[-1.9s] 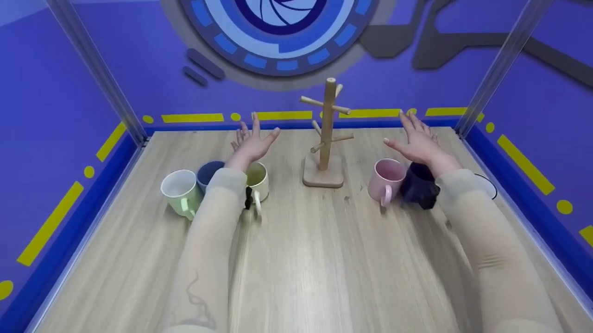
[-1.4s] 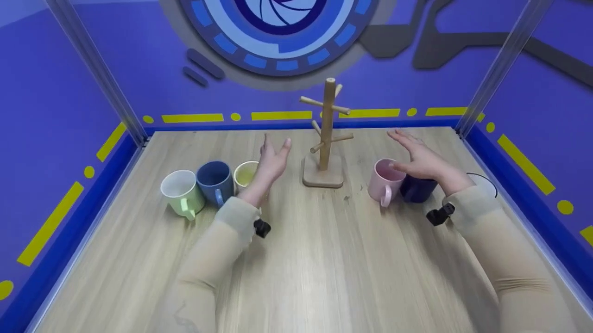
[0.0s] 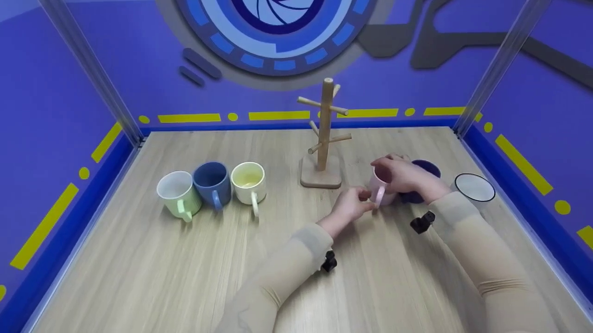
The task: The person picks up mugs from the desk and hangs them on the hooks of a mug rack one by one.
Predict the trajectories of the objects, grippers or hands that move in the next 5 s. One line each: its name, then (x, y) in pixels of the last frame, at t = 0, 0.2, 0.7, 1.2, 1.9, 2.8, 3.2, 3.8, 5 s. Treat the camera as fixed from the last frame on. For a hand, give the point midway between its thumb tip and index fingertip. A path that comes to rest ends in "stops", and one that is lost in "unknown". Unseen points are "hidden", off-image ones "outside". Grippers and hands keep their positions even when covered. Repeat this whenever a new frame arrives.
pink mug: (381, 186) (382, 186) (381, 185) (367, 191) (327, 186) (315, 170) (316, 168) (325, 168) (313, 168)
left hand: (378, 203) (379, 207) (371, 193) (363, 179) (322, 163) (304, 173) (304, 172) (321, 150) (313, 147)
right hand: (379, 180) (380, 181) (383, 176) (376, 187) (340, 191) (329, 172) (331, 171) (335, 168) (341, 152)

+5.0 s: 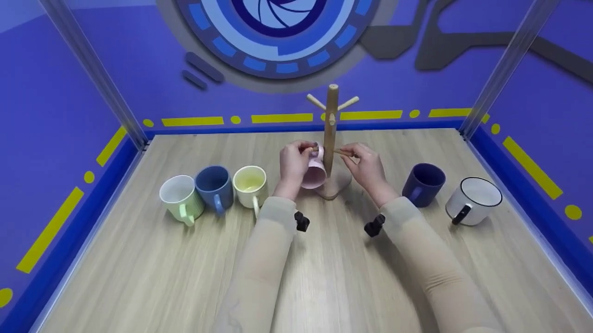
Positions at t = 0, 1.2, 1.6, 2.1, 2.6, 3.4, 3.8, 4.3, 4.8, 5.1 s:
pink mug: (315, 172) (316, 161) (303, 160) stops
dark navy mug: (423, 184) (423, 184) (423, 184) (423, 184) (423, 184) (413, 186) (392, 183) (357, 190) (347, 191) (344, 187)
left hand: (315, 151) (314, 137) (331, 163) (335, 166) (334, 167) (334, 167) (336, 166) (336, 167) (330, 180) (337, 194)
right hand: (344, 156) (330, 165) (333, 167) (376, 167) (422, 181) (416, 187) (399, 185) (370, 189) (359, 189) (354, 185)

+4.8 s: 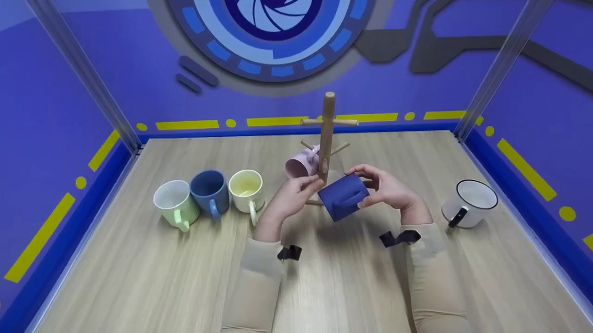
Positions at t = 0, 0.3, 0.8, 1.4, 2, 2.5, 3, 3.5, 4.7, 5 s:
dark navy mug: (344, 196) (341, 192) (334, 191) (331, 188) (328, 184) (326, 184) (333, 183) (335, 184) (321, 185) (316, 184)
left hand: (326, 184) (334, 198) (326, 197) (322, 192) (320, 189) (311, 186) (332, 170) (332, 170) (317, 165) (313, 161)
right hand: (356, 192) (351, 189) (345, 186) (344, 181) (342, 179) (342, 180) (341, 180) (355, 156) (347, 162) (345, 168)

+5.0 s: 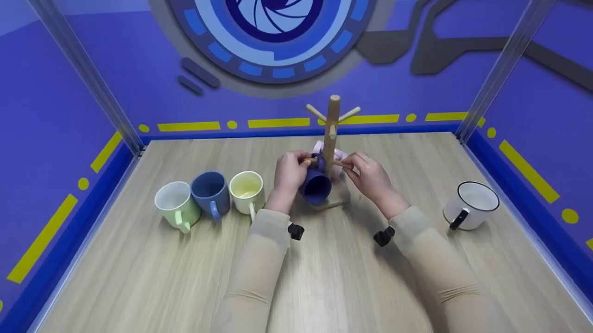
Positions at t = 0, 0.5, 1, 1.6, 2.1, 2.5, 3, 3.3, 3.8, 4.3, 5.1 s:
dark navy mug: (316, 185) (311, 181) (310, 173) (303, 170) stops
white mug with black rim and handle: (471, 204) (471, 204) (471, 204) (471, 204) (471, 204) (471, 204) (471, 204) (462, 207) (457, 206) (422, 205) (352, 203)
left hand: (314, 162) (312, 155) (314, 150) (333, 169) (339, 176) (340, 175) (340, 175) (340, 175) (340, 175) (340, 175) (331, 177)
right hand: (346, 169) (340, 174) (333, 176) (335, 176) (374, 175) (432, 180) (466, 205) (466, 204) (460, 205) (431, 203) (369, 197)

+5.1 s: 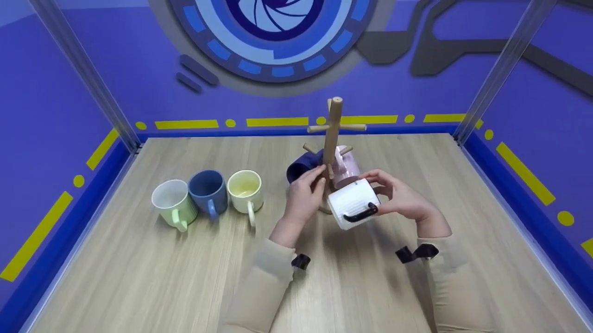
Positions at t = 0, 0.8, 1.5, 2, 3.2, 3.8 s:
white mug with black rim and handle: (353, 203) (341, 199) (340, 196) (337, 194) stops
left hand: (330, 176) (332, 204) (329, 204) (325, 202) (258, 215) (250, 215)
right hand: (367, 197) (353, 188) (351, 192) stops

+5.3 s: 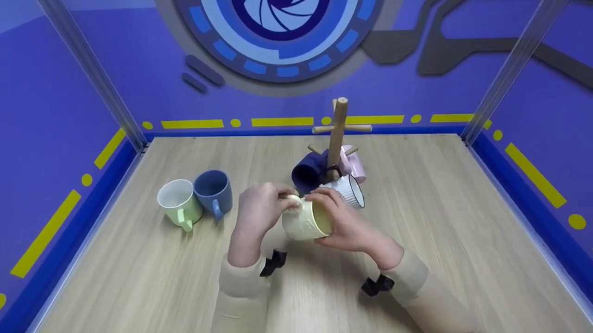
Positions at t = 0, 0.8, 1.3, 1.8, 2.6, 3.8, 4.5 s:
pale yellow mug with ring handle: (307, 220) (309, 173) (315, 161) (317, 160) (319, 159) (315, 162) (311, 148)
left hand: (301, 203) (293, 172) (300, 165) (299, 164) (323, 131) (321, 128) (319, 117)
right hand: (314, 223) (319, 178) (324, 164) (324, 164) (321, 167) (359, 135) (342, 144)

